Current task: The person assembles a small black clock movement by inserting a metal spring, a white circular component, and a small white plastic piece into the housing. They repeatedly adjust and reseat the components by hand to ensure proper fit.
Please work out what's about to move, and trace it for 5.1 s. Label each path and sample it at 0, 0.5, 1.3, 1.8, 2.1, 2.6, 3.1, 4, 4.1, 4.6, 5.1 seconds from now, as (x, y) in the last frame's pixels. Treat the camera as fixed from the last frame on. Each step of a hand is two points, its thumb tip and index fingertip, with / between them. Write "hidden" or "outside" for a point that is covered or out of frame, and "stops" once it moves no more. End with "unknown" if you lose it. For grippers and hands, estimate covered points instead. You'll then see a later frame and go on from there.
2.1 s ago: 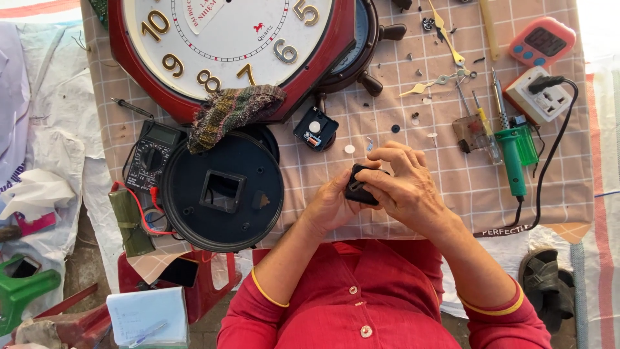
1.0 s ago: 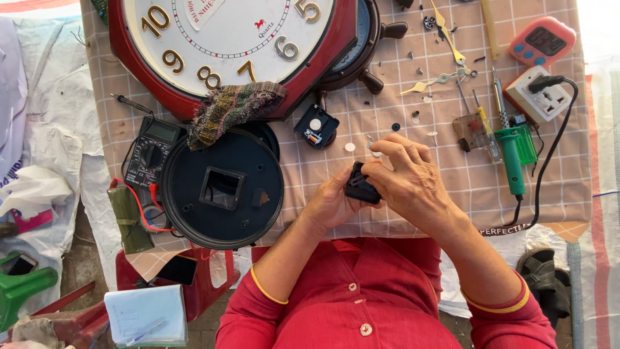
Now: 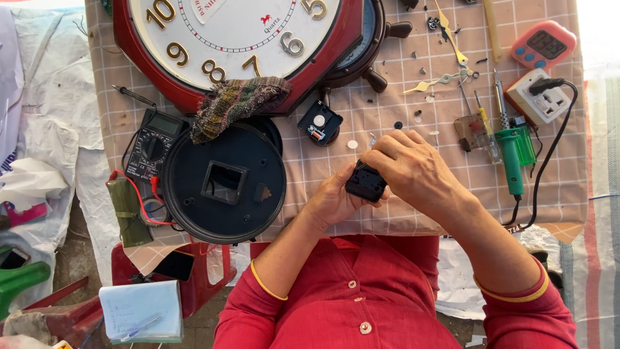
right hand: (373, 155)/(372, 165) (363, 158)/(357, 170) (362, 161)/(355, 168) (363, 157)/(360, 165) (363, 158)/(360, 165) (360, 159)/(356, 166) (365, 159)/(361, 160) (375, 163)/(363, 167) (374, 166)/(363, 169) (372, 169)/(358, 169) (419, 165)/(406, 166)

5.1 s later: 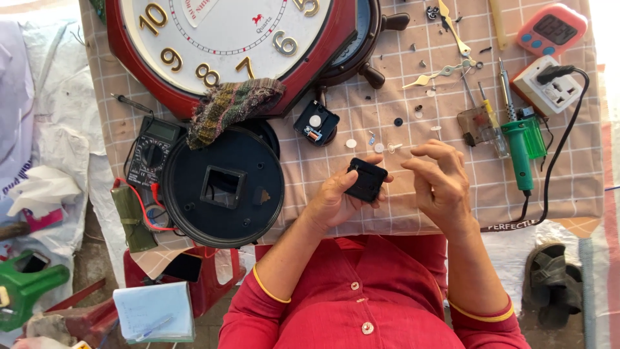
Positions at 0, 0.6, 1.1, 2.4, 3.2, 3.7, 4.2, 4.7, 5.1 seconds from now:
black clock movement housing: (365, 180) (372, 178) (366, 174) (348, 173) (350, 177) stops
left hand: (355, 171)/(380, 156) (368, 173)/(386, 157) (342, 158)/(376, 148) (330, 162)/(361, 155) (330, 166)/(363, 156) (331, 167)/(365, 157) (335, 171)/(364, 156) stops
right hand: (417, 165)/(403, 167) (451, 158)/(436, 165) (454, 158)/(440, 164) (427, 147)/(415, 150) stops

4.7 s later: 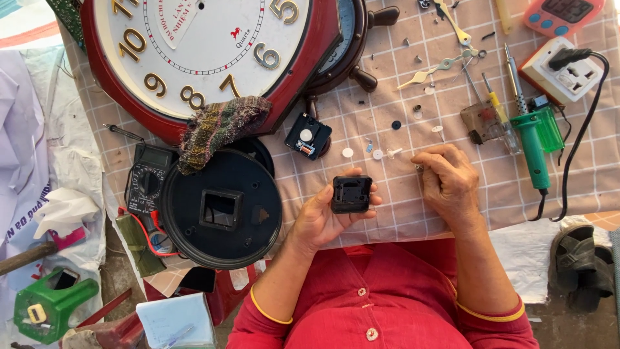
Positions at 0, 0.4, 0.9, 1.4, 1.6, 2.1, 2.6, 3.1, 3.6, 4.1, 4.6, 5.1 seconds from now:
small white plastic shaft piece: (393, 152) (393, 152) (393, 152) (393, 152) (393, 152) (393, 152) (393, 152) (393, 152) (393, 152) (393, 152) (394, 162) (396, 173)
right hand: (425, 157)/(412, 162) (423, 157)/(413, 162) (425, 157)/(412, 162) (423, 157)/(411, 163) (423, 157)/(410, 163) (423, 158)/(411, 163) (423, 157)/(411, 164) (423, 157)/(411, 163) (430, 159)/(418, 165) (429, 161)/(417, 167) (388, 159)/(383, 150) (391, 179)/(387, 168)

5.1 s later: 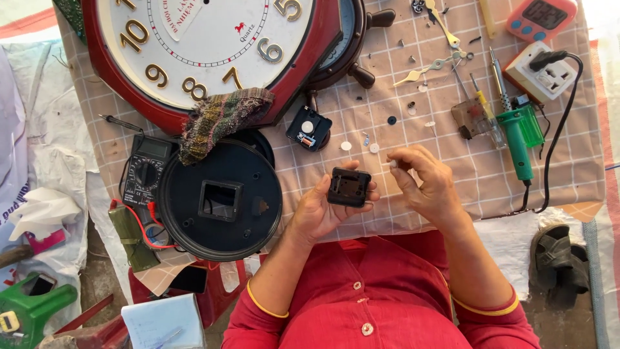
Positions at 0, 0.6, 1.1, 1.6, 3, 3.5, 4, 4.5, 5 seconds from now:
small white plastic shaft piece: (393, 164) (394, 177) (387, 168) (386, 148) stops
small white gear: (429, 124) (429, 124) (429, 124) (429, 125) (350, 191) (349, 193) (346, 192) (348, 189) (347, 187)
right hand: (390, 168)/(387, 157) (395, 181)/(392, 171) (395, 156)/(388, 151) (439, 129)/(434, 122) (348, 195)/(345, 196) (347, 197)/(344, 199) (345, 196)/(342, 196) (359, 193)/(353, 190) (401, 159)/(394, 155)

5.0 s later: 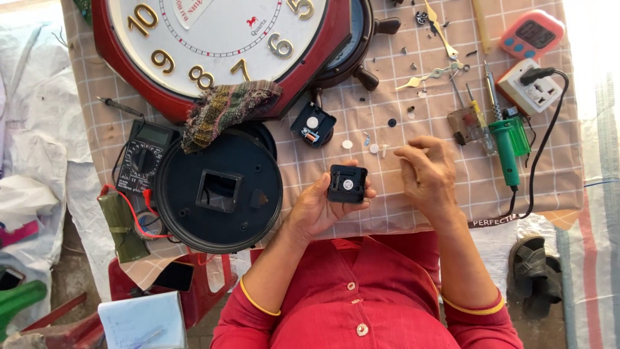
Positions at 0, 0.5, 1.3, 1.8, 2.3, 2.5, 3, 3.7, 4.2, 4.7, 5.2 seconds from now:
round white gear disc: (374, 148) (375, 149) (385, 149) (394, 155) (384, 146) (384, 146) (384, 146) (384, 146) (384, 146) (384, 146) (407, 143)
left hand: (327, 174)/(356, 161) (328, 175)/(358, 159) (338, 174)/(361, 155) (339, 179)/(360, 156) stops
right hand: (402, 158)/(396, 154) (378, 153)/(379, 143) (385, 151)/(389, 142) (394, 158)/(395, 149) (382, 183)/(375, 183) (368, 192)/(360, 189) (370, 193)/(361, 186) (380, 184)/(369, 185) (401, 168)/(389, 165) (382, 151)/(385, 139) (403, 147)/(406, 138)

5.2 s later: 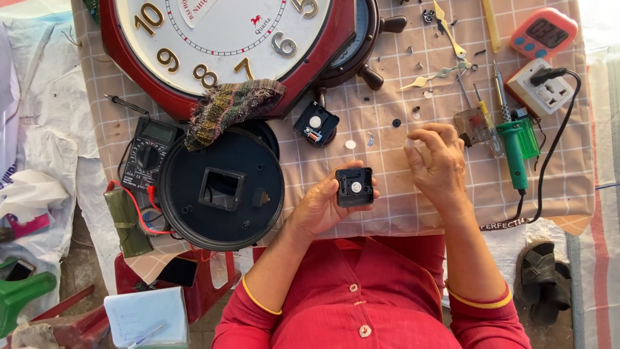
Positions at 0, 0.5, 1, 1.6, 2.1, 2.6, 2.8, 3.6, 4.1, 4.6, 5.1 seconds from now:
round white gear disc: (410, 143) (366, 186) (358, 190) (395, 184) (364, 189) (355, 189) (355, 190) (351, 188) (356, 183) (361, 183) (361, 184)
right hand: (406, 147)/(409, 138) (365, 191)/(365, 179) (358, 193)/(356, 181) (398, 190)/(386, 178) (367, 191)/(361, 179) (359, 191)/(354, 181) (358, 191)/(353, 181) (357, 192)/(353, 182) (508, 331)/(520, 328) (549, 339)/(544, 333) (474, 194)/(467, 190)

